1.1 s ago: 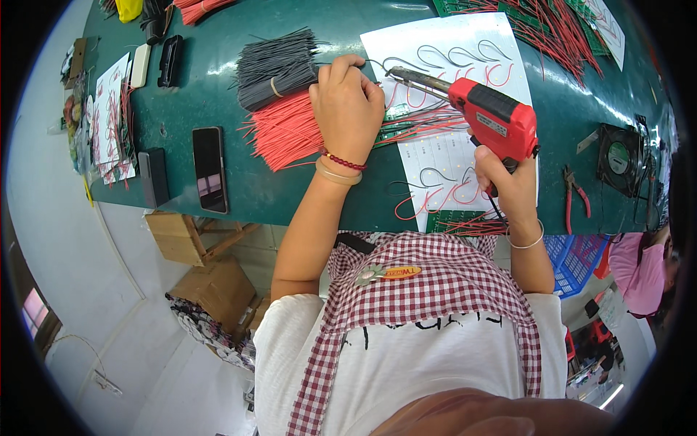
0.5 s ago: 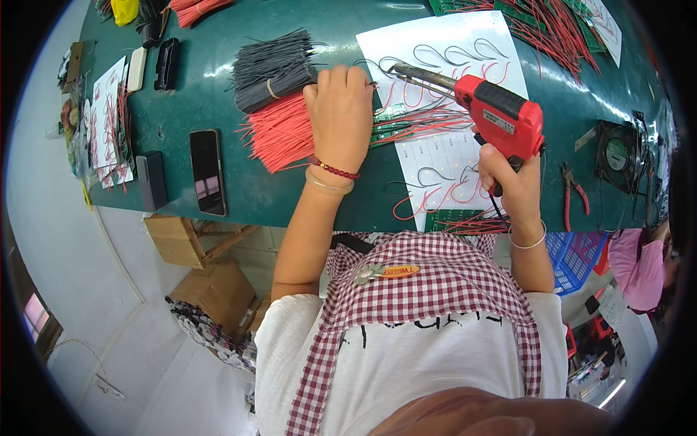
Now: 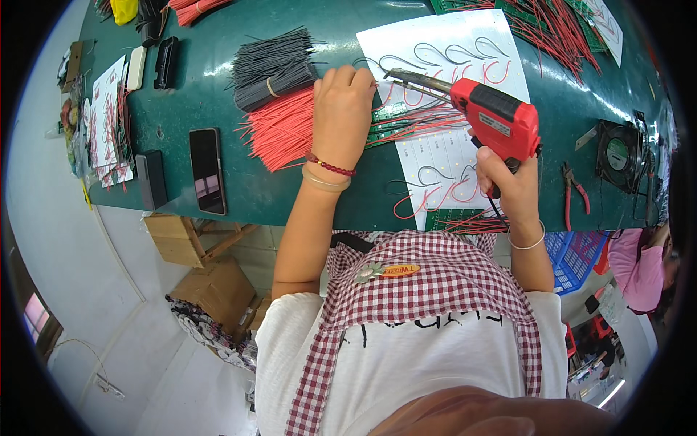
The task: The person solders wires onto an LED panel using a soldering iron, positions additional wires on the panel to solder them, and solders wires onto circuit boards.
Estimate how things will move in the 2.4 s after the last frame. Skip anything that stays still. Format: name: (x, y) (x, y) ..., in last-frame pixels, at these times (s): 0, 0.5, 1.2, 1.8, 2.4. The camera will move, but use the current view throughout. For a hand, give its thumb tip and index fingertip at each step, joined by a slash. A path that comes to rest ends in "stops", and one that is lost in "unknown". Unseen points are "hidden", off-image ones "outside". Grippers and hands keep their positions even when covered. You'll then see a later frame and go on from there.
red soldering gun: (498, 118) (492, 119) (514, 117) (535, 116) (575, 121)
left hand: (373, 88)/(369, 86) (369, 85)/(368, 83) (369, 83)/(368, 83) (375, 112)/(376, 109) (365, 120)/(365, 113)
right hand: (478, 149)/(480, 151) (472, 150)/(474, 151) (493, 146)/(486, 140) (510, 144)/(501, 131) (550, 145)/(539, 127)

